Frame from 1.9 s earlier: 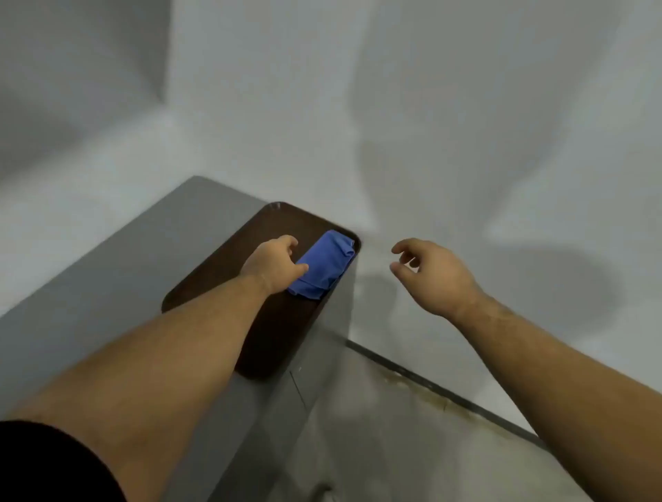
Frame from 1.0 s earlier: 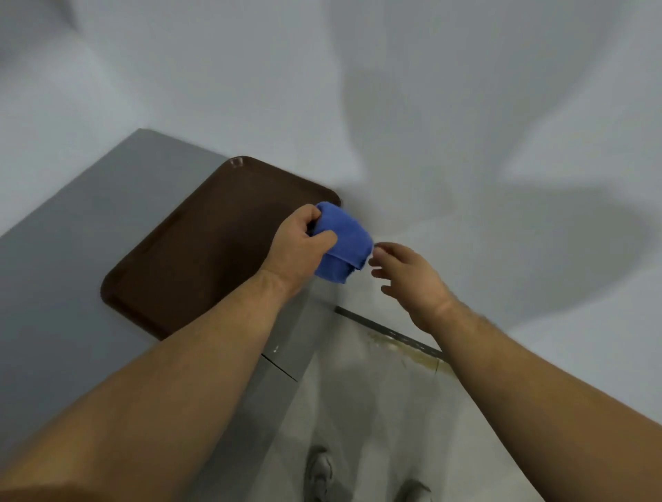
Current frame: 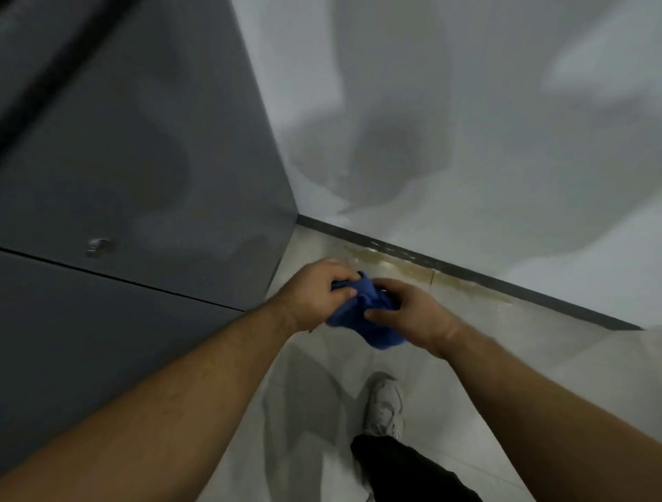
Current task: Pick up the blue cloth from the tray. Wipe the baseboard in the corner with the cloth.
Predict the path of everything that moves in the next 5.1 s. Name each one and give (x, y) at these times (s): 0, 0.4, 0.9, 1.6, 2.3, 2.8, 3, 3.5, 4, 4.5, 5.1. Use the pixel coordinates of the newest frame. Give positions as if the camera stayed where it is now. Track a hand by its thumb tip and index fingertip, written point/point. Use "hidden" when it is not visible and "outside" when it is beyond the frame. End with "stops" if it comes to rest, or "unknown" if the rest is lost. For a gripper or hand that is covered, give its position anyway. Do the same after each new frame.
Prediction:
blue cloth: (364, 309) (368, 291) (347, 287) (347, 269) (359, 275) (367, 275) (376, 274) (385, 277) (386, 282) (376, 279) (381, 287)
left hand: (352, 290)/(360, 281) (353, 286)/(345, 290) (337, 267)/(342, 267) (322, 265)/(325, 256) (331, 267)/(327, 249) (341, 267)/(333, 251) (348, 272)/(342, 250) (356, 272)/(346, 253) (351, 270)/(347, 252) (349, 269)/(345, 251) (356, 272)/(349, 251)
right hand: (364, 315)/(364, 287) (369, 286)/(371, 280) (353, 291)/(355, 288) (354, 273)/(356, 260) (343, 274)/(359, 255) (349, 272)/(357, 257) (359, 267)/(371, 252) (366, 270)/(380, 255) (369, 277)/(377, 261) (361, 277)/(366, 260) (366, 287)/(368, 269)

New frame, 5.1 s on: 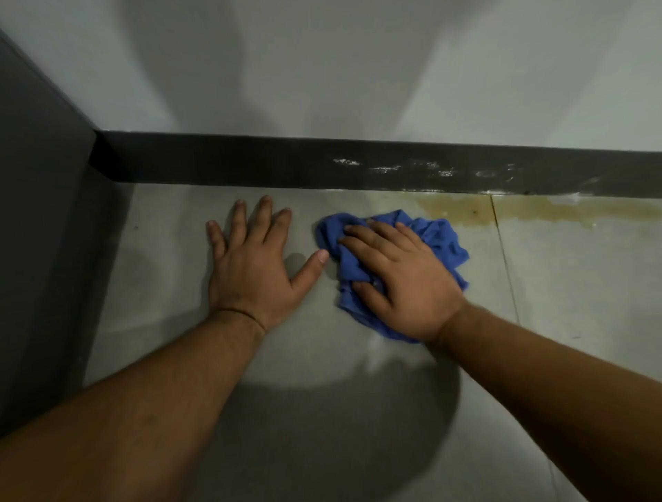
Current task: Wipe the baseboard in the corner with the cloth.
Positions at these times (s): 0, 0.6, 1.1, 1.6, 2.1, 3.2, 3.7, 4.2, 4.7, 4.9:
blue cloth: (391, 269) (404, 260) (387, 185) (430, 181) (331, 197) (484, 239) (485, 233) (466, 232) (501, 236) (536, 255)
left hand: (321, 249)/(286, 210) (321, 248)/(286, 210) (327, 252)/(292, 212) (319, 257)/(294, 212) (313, 259)/(284, 220) (323, 261)/(305, 223) (403, 273)/(377, 229) (411, 273)/(380, 233) (421, 279)/(384, 231) (421, 278)/(383, 230)
right hand: (358, 281)/(348, 237) (367, 262)/(360, 222) (372, 204)/(345, 182) (406, 204)/(389, 187) (301, 210)/(278, 183) (433, 243)/(423, 211) (439, 256)/(426, 214) (431, 265)/(404, 225) (448, 247)/(445, 206) (490, 278)/(478, 235)

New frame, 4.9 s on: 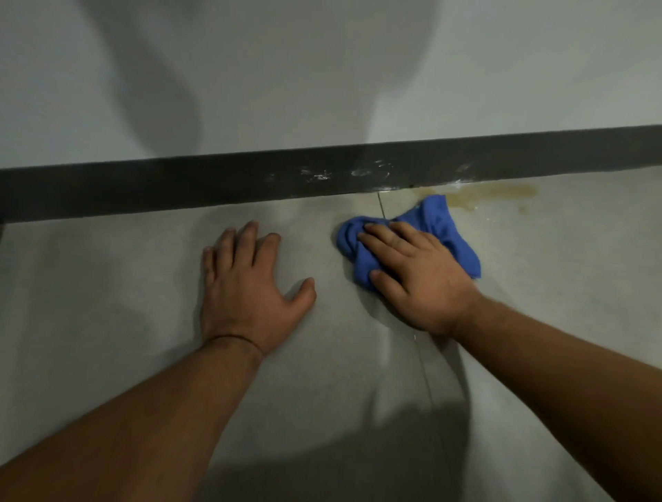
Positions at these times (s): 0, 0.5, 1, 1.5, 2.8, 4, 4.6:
blue cloth: (412, 243) (429, 242) (446, 222) (487, 222) (527, 257) (469, 226) (471, 201)
left hand: (308, 281)/(273, 240) (309, 281)/(274, 240) (414, 279)/(395, 249) (423, 282)/(397, 241) (427, 282)/(399, 241) (429, 280)/(395, 238) (429, 279)/(395, 234)
right hand: (373, 272)/(363, 232) (384, 263)/(381, 221) (401, 236)/(400, 199) (436, 219)/(441, 187) (487, 250)/(486, 215) (428, 209)/(422, 195) (511, 167)/(503, 165)

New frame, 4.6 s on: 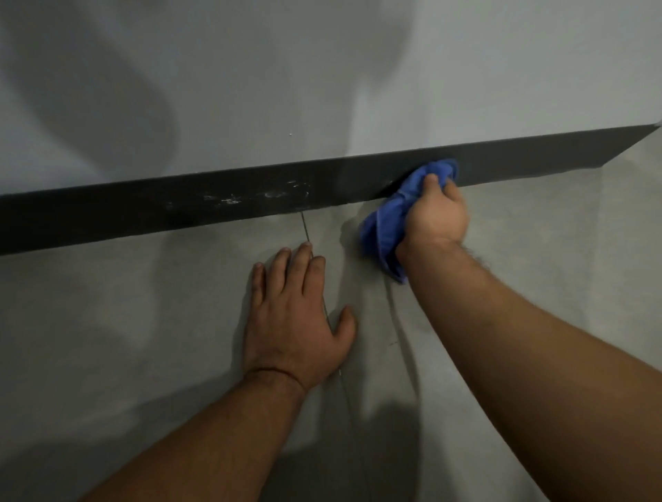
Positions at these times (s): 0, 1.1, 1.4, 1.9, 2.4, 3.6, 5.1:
blue cloth: (399, 215) (402, 244) (389, 249) (376, 224) (287, 216) (235, 228) (215, 254)
left hand: (350, 306)/(318, 257) (347, 308)/(316, 259) (316, 293)/(294, 254) (224, 301)/(196, 262) (223, 299)/(197, 260) (139, 313)/(112, 269) (131, 317)/(95, 264)
right hand: (432, 180)/(427, 177) (371, 222)/(371, 209) (345, 234)/(341, 215) (404, 186)/(408, 194) (268, 217)/(270, 206) (235, 216)/(246, 199) (185, 275)/(170, 243)

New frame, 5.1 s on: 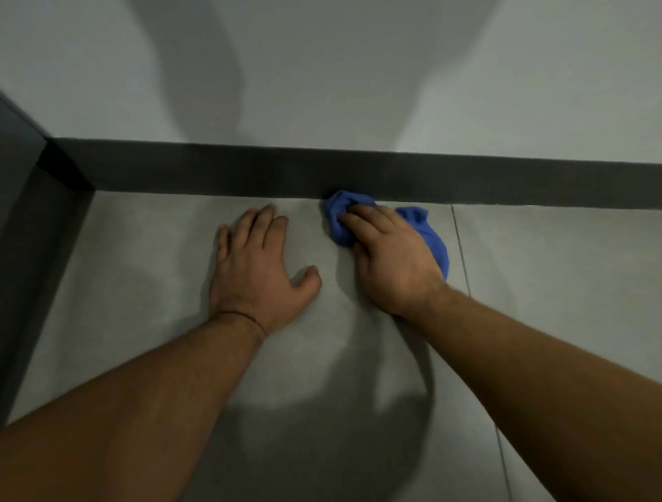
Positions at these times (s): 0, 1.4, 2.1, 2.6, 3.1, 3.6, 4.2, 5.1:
blue cloth: (385, 228) (280, 198) (365, 201) (394, 193) (533, 204) (515, 207) (314, 196) (433, 273)
left hand: (314, 267)/(280, 217) (262, 192)/(262, 202) (393, 229)/(375, 209) (426, 215)/(402, 205) (559, 214)/(539, 206) (534, 225)/(520, 215) (313, 196)/(311, 201) (361, 276)/(355, 255)
right hand: (357, 241)/(345, 210) (514, 281)/(536, 247) (518, 280)/(539, 245) (518, 279)/(540, 242) (532, 279)/(540, 249) (528, 284)/(535, 253) (533, 290)/(538, 254) (535, 290)/(538, 256)

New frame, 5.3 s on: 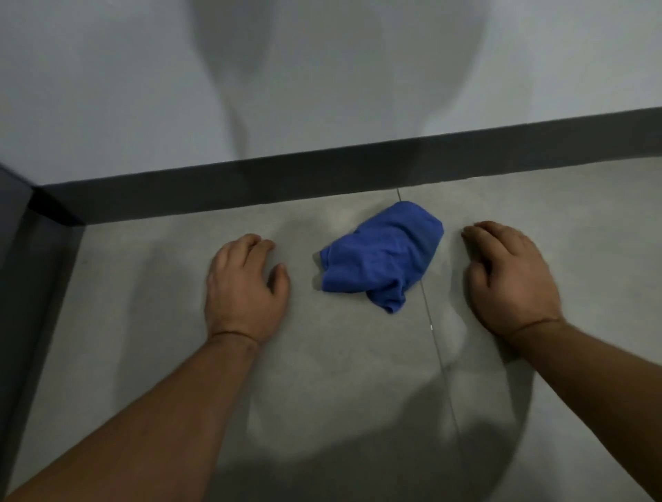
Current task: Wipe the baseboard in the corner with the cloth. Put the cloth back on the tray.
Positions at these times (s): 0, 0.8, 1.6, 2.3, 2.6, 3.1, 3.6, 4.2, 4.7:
blue cloth: (383, 255) (359, 249) (333, 237) hidden hidden hidden hidden hidden hidden
left hand: (280, 268)/(268, 248) (284, 263)/(270, 242) (281, 246)/(282, 238) unknown
right hand: (477, 257)/(474, 231) (359, 257)/(339, 214) (357, 244)/(338, 213) unknown

